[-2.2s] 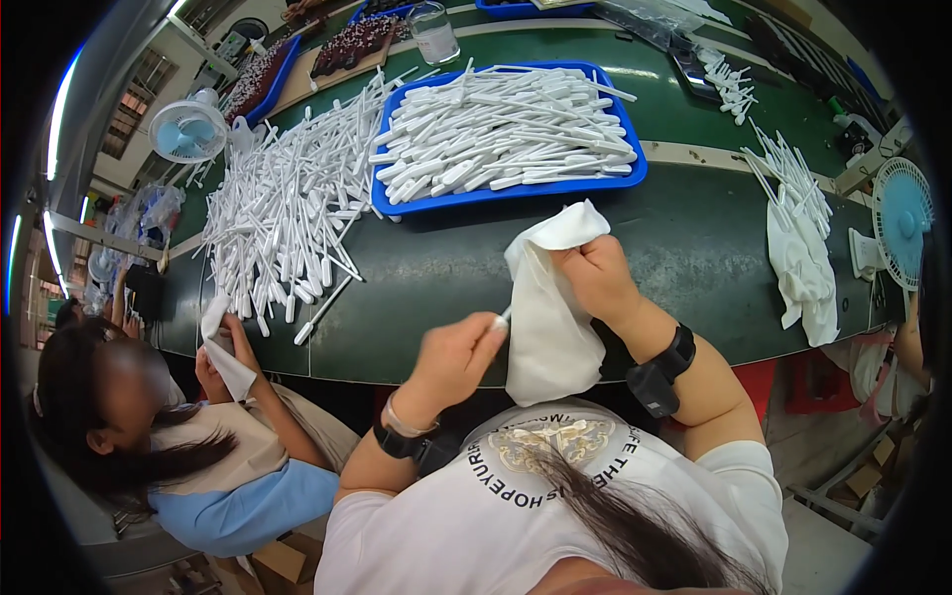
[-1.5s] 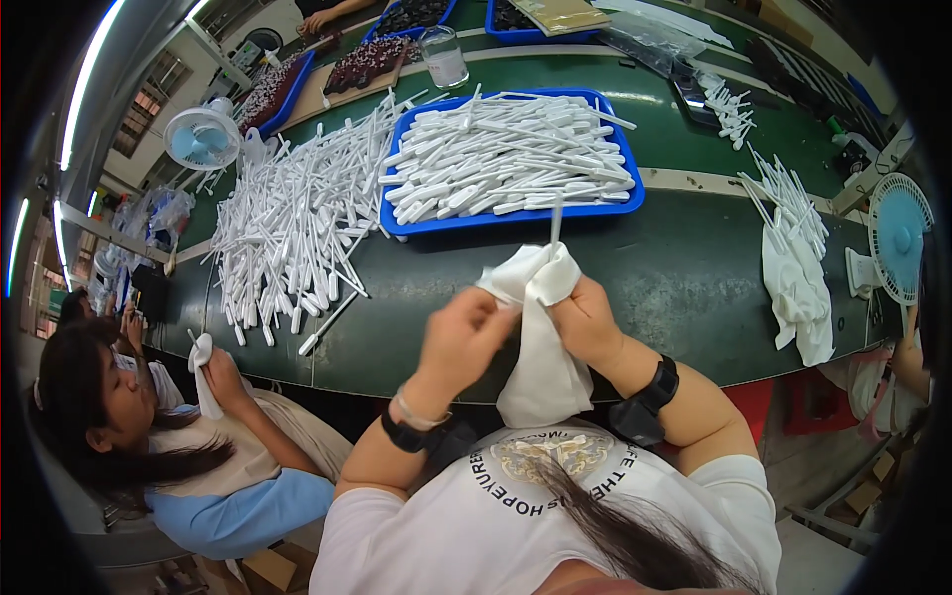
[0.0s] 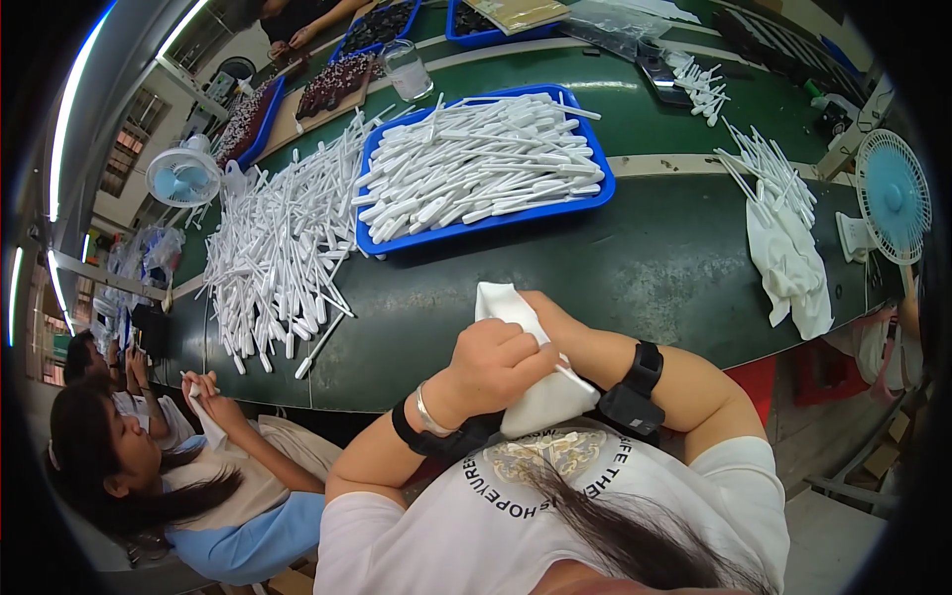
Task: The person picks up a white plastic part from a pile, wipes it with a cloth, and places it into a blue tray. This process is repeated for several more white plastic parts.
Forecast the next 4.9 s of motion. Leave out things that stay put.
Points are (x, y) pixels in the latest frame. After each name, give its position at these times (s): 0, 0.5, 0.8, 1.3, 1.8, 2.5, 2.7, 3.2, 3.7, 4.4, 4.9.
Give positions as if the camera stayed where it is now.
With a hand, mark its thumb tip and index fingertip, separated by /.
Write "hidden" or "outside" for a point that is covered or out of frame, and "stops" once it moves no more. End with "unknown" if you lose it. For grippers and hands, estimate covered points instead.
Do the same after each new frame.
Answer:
white wiping cloth: (538, 379) (533, 345) (535, 346) (534, 346) (530, 348) (529, 322) (515, 319) (508, 323) (525, 317) (528, 321) (545, 316)
white plastic stick part: (562, 369) (486, 153) hidden hidden hidden hidden hidden hidden hidden hidden hidden
white plastic stick part: (318, 347) hidden hidden hidden (321, 341) (359, 334) (422, 309) (482, 268) (488, 323) (477, 326) (462, 332)
left hand: (543, 363)/(549, 352) (481, 166)/(477, 165) (476, 151)/(468, 151) (332, 294)/(333, 285) (309, 310)/(308, 301) (373, 365)/(382, 361) (436, 348)/(447, 344) (489, 320)/(492, 320) (475, 346)/(475, 339) (458, 351)/(455, 349) (429, 351)/(448, 369)
right hand: (505, 304)/(492, 310) (509, 280)/(495, 293) (505, 291)/(492, 301) (511, 290)/(499, 299) (513, 290)/(501, 299) (542, 247)/(508, 249) (526, 263)/(494, 264) (498, 316)/(487, 298) (526, 272)/(518, 246) (541, 272)/(527, 242) (553, 267)/(543, 233)

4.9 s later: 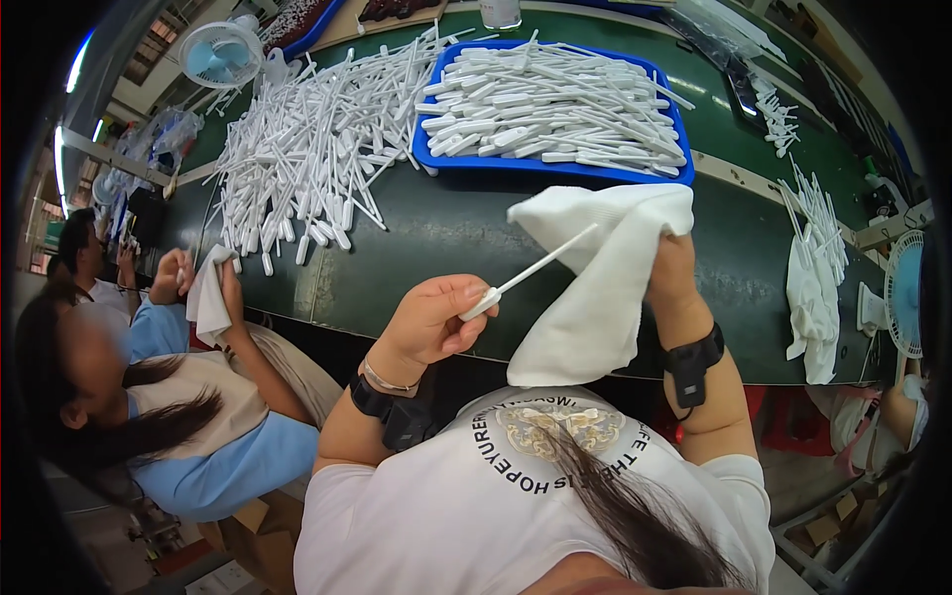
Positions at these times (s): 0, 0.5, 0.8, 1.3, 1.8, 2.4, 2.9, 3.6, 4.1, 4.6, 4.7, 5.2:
white wiping cloth: (602, 280) (565, 286) (560, 290) (564, 313) (553, 310) (563, 315) (571, 314) (558, 321) (564, 320) (563, 320) (566, 318) (556, 275)
white plastic stick part: (525, 274) (542, 251) (569, 230) (500, 234) (516, 243) (505, 252) (557, 269) (504, 64) hidden hidden hidden hidden
white plastic stick part: hidden hidden hidden hidden hidden hidden hidden hidden hidden (331, 233) (352, 255) (515, 262)
left hand: (473, 286)/(488, 310) (504, 280)/(517, 294) (538, 283)/(546, 289) (474, 211)/(492, 216) (507, 230)/(517, 239) (490, 240)/(503, 246) (558, 276)/(568, 265) (496, 76)/(494, 75) (348, 216)/(338, 211) (341, 242)/(326, 239) (355, 254)/(351, 252) (519, 290)/(514, 284)
right hand: (626, 232)/(623, 196) (568, 270)/(549, 245) (550, 279)/(532, 261) (553, 284)/(531, 277) (551, 290)/(526, 278) (551, 280)/(531, 277) (556, 258)/(542, 256) (533, 278)/(524, 281) (542, 281)/(533, 281) (544, 276)/(537, 276) (550, 270)/(536, 272) (569, 245)/(545, 233)

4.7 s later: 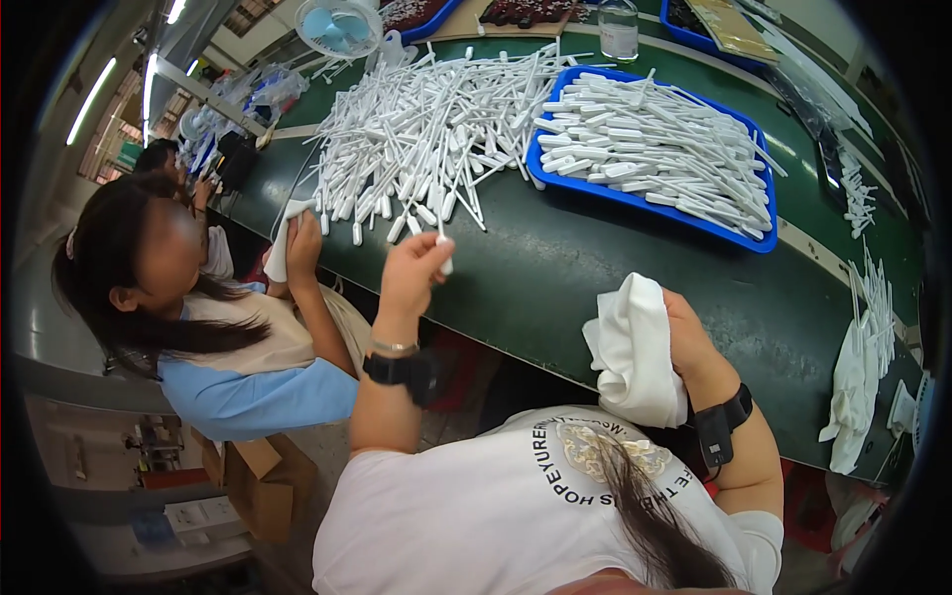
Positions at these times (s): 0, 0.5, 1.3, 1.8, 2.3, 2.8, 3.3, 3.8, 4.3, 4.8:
white wiping cloth: (637, 354) (635, 312) (633, 316) (643, 324) (638, 339) (650, 334) (642, 325) (622, 354) (635, 346) (642, 342)
white plastic stick part: (443, 247) (601, 291) (643, 279) (656, 280) (655, 285) (610, 311) (674, 263) (588, 264) (614, 259) (601, 254)
left hand: (447, 247)/(443, 244) (600, 318)/(596, 311) (612, 337)/(621, 323) (617, 333)/(614, 325) (605, 327)/(616, 339) (581, 328)/(576, 328) (630, 315)/(625, 326) (590, 241)/(596, 252) (631, 266)/(628, 275) (591, 232)/(597, 243)
right hand: (632, 306)/(619, 304) (654, 286)/(633, 269) (629, 318)/(622, 294) (647, 299)/(644, 281) (639, 308)/(631, 296) (673, 277)/(663, 266) (646, 300)/(624, 292) (623, 319)/(606, 298) (638, 309)/(620, 302) (648, 295)/(630, 287)

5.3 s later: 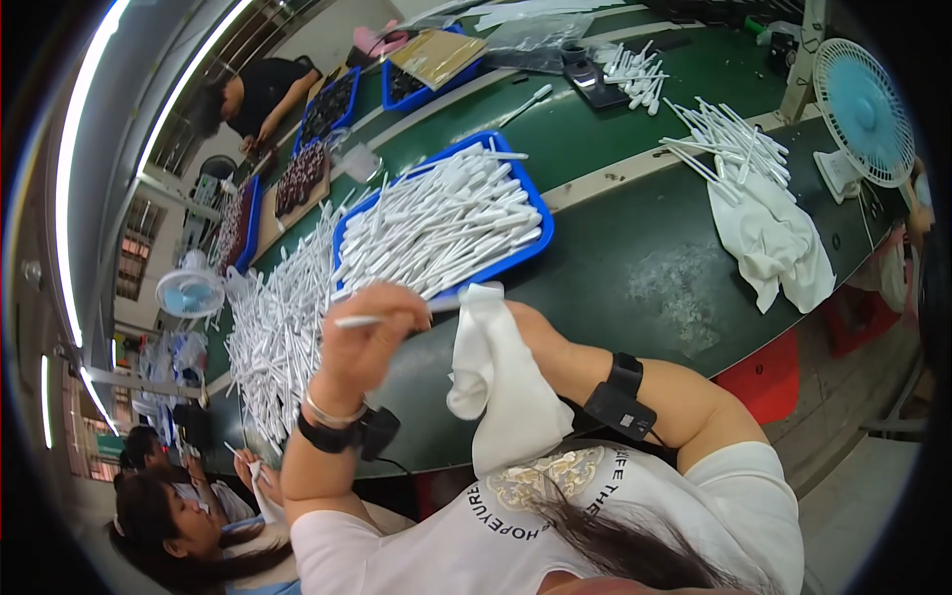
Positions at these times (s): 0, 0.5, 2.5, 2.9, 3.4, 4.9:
white wiping cloth: (498, 379) (486, 395) (513, 392) (510, 401) (513, 392) (517, 391)
white plastic stick part: (405, 312) (524, 84) (372, 228) hidden hidden hidden
white plastic stick part: (525, 106) (525, 106) (379, 237) hidden hidden hidden
left hand: (406, 314)/(417, 310) (519, 74)/(519, 79) (362, 253)/(366, 241) (338, 342)/(337, 327) (330, 376)/(327, 369) (320, 367)/(322, 352)
right hand: (480, 315)/(469, 325) (455, 357)/(450, 357) (470, 355)/(464, 357) (468, 354)/(462, 355) (481, 347)/(477, 345) (479, 349)/(474, 348)

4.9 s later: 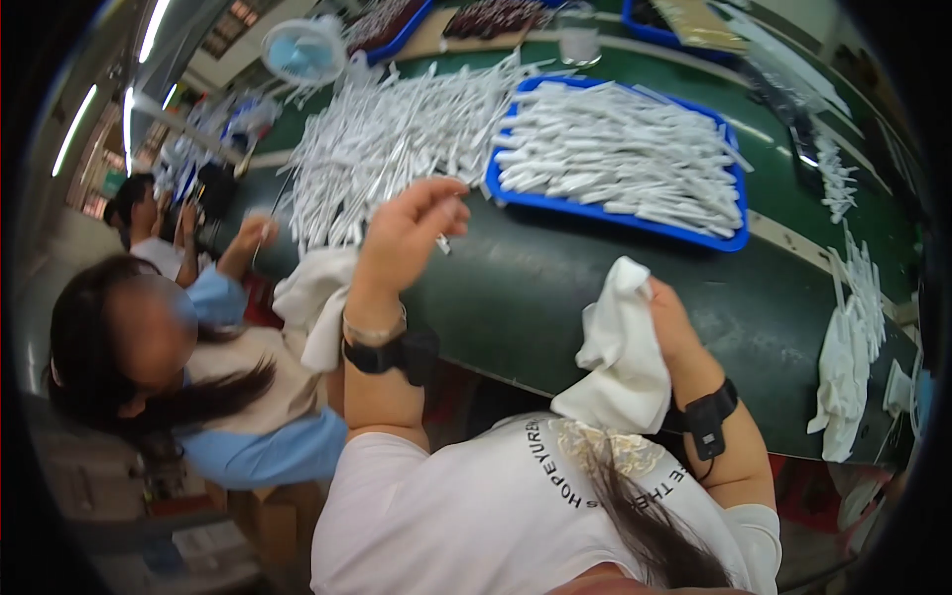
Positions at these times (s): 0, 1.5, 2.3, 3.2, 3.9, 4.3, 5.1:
white wiping cloth: (620, 354) (616, 346) (602, 332) (604, 396) (582, 382) (594, 326) (596, 326)
white plastic stick part: hidden (482, 301) (584, 287) (787, 287) hidden hidden hidden
left hand: (446, 206)/(455, 191) (473, 331)/(494, 329) (580, 325)/(583, 333) (767, 314)/(757, 312) (826, 402)/(824, 397) (417, 233)/(421, 224) (413, 180)/(416, 181)
right hand: (613, 293)/(606, 289) (643, 278)/(623, 268) (617, 297)/(590, 296) (623, 284)/(610, 268) (608, 330)/(596, 316) (614, 295)/(598, 284) (617, 298)/(601, 287)

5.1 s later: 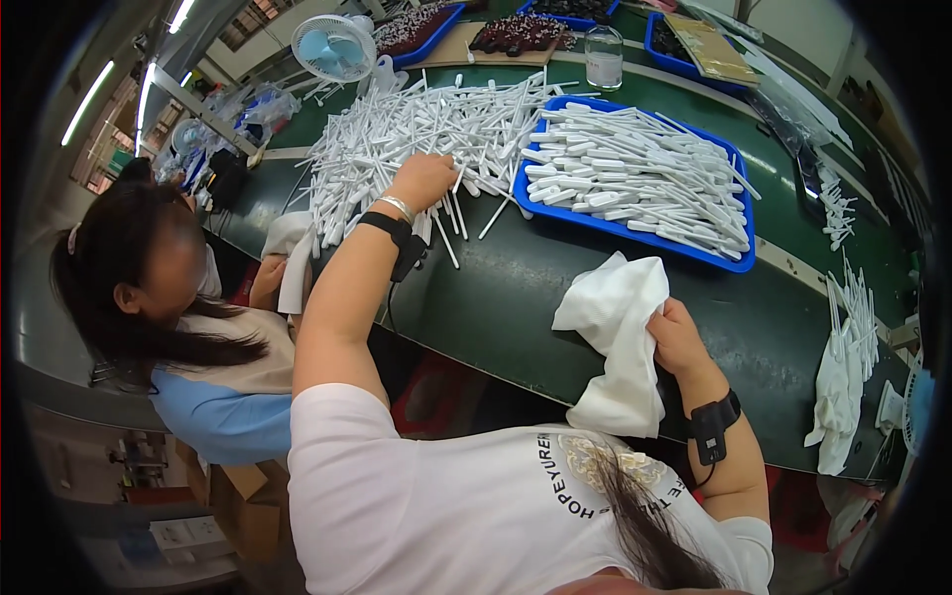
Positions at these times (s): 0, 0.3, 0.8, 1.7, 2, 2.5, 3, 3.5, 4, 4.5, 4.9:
white wiping cloth: (617, 336) (615, 336) (624, 333) (623, 333) (652, 330) (650, 339) (619, 329) (640, 358) (622, 374) (621, 364) (625, 360)
white plastic stick part: (457, 177) (480, 212) (566, 286) (635, 293) (613, 344) (600, 368) (564, 329) (628, 283) (619, 284) (594, 276) (598, 283)
left hand: (445, 179)/(447, 181) (454, 196)/(455, 191) (555, 328)/(560, 328) (614, 339)/(615, 334) (607, 355)/(609, 355) (594, 364)/(604, 378) (567, 334)/(576, 344) (630, 300)/(631, 299) (627, 290)/(630, 297) (608, 276)/(610, 287) (606, 277)/(606, 286)
right hand: (639, 310)/(624, 299) (636, 308)/(621, 302) (641, 311)/(625, 301) (618, 327)/(611, 310) (651, 308)/(641, 295) (667, 306)/(660, 284) (638, 320)/(622, 306) (675, 294)/(659, 280) (630, 332)/(619, 319) (636, 323)/(628, 311) (628, 334)/(625, 317)

